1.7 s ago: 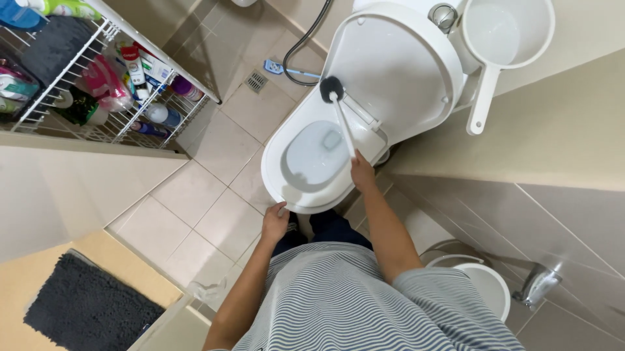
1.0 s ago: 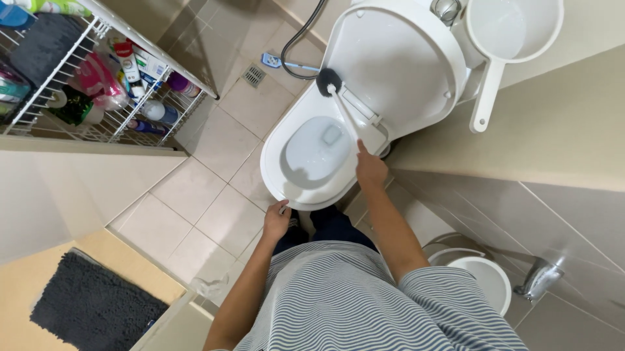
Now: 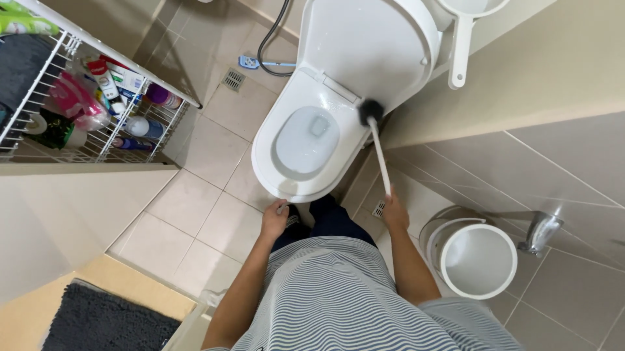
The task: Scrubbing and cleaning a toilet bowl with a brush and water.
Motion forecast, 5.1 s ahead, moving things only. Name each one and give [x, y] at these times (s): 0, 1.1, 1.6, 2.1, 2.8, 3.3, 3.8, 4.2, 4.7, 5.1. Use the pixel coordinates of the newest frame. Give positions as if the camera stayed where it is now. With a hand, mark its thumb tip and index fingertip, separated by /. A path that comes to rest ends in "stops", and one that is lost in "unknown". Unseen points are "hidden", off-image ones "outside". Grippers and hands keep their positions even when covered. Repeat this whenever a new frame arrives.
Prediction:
toilet brush with white handle and black head: [379, 151] [359, 145] [329, 102] [316, 88] [295, 110] [302, 108] [292, 124] [291, 140] [292, 138] [289, 127]
left hand: [287, 207]/[284, 200] [284, 206]/[281, 199] [284, 201]/[282, 194] [290, 198]/[286, 192] [295, 200]/[291, 197] [294, 205]/[290, 200] [293, 205]/[289, 202] [291, 207]/[287, 203] [293, 203]/[289, 199] [299, 193]/[295, 189]
right hand: [385, 192]/[391, 180] [363, 191]/[371, 179] [344, 146]/[348, 133] [339, 115]/[339, 103] [324, 132]/[322, 120] [329, 132]/[330, 121] [324, 145]/[322, 134] [328, 151]/[323, 140] [329, 145]/[325, 135] [323, 136]/[322, 126]

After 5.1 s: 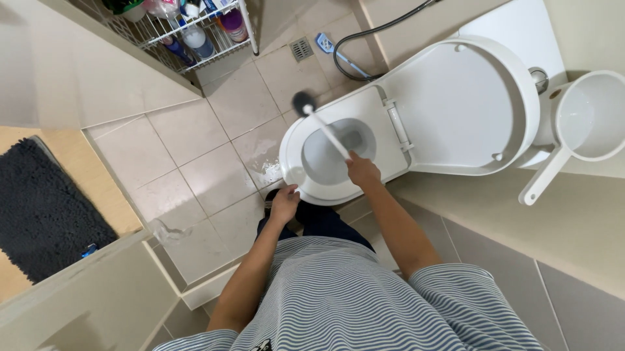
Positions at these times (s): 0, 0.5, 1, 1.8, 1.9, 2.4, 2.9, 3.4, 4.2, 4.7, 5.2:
toilet brush with white handle and black head: [326, 130] [341, 115] [367, 100] [351, 119] [366, 112] [312, 141] [296, 158] [300, 170] [304, 228] [297, 226] [298, 229]
left hand: [297, 192]/[295, 186] [304, 190]/[301, 183] [299, 190]/[297, 185] [302, 193]/[300, 187] [299, 193]/[296, 187] [298, 196]/[295, 190] [284, 204]/[283, 198] [255, 217]/[256, 211] [241, 230]/[242, 224] [266, 250]/[266, 243] [272, 262]/[273, 255]
right hand: [350, 158]/[354, 148] [358, 141]/[363, 132] [377, 129]/[382, 121] [375, 147]/[377, 139] [382, 142]/[385, 135] [342, 161]/[342, 154] [323, 178]/[324, 169] [320, 200]/[327, 190] [318, 250]/[322, 248] [319, 260]/[326, 251] [317, 263]/[321, 273]

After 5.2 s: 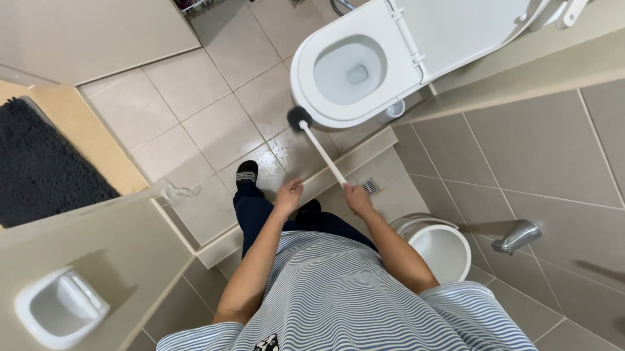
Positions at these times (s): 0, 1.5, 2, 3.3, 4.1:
toilet brush with white handle and black head: [322, 152] [280, 118] [277, 95] [310, 131] [320, 166]
left hand: [301, 185]/[299, 181] [273, 162]/[269, 148] [269, 137]/[265, 126] [255, 162]/[256, 159] [250, 160]/[253, 156]
right hand: [345, 184]/[349, 196] [300, 151]/[295, 167] [295, 156]/[293, 169] [316, 160]/[316, 173] [315, 189]/[310, 199]

